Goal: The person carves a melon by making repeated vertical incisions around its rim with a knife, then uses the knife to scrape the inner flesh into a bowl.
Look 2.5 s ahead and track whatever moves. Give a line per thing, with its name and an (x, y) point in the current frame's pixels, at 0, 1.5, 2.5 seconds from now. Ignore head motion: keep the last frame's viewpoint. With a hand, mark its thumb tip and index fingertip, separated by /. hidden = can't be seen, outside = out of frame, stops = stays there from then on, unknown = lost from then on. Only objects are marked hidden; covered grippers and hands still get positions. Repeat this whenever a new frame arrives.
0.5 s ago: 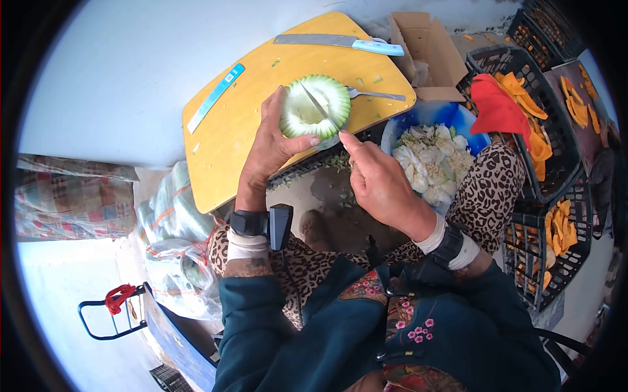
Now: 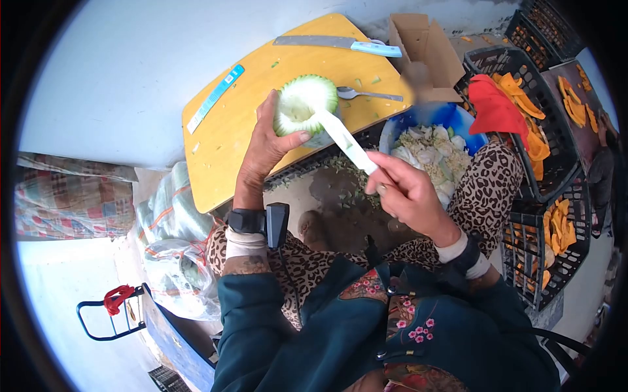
hollowed green melon with carved rim: (306, 108) (314, 111) (272, 92)
small carving knife: (351, 147) (384, 117) (306, 37)
left hand: (312, 139)/(275, 94) (323, 142)/(290, 96) (289, 147)/(221, 96)
right hand: (383, 188)/(371, 154) (405, 157)/(397, 126) (323, 114)/(324, 84)

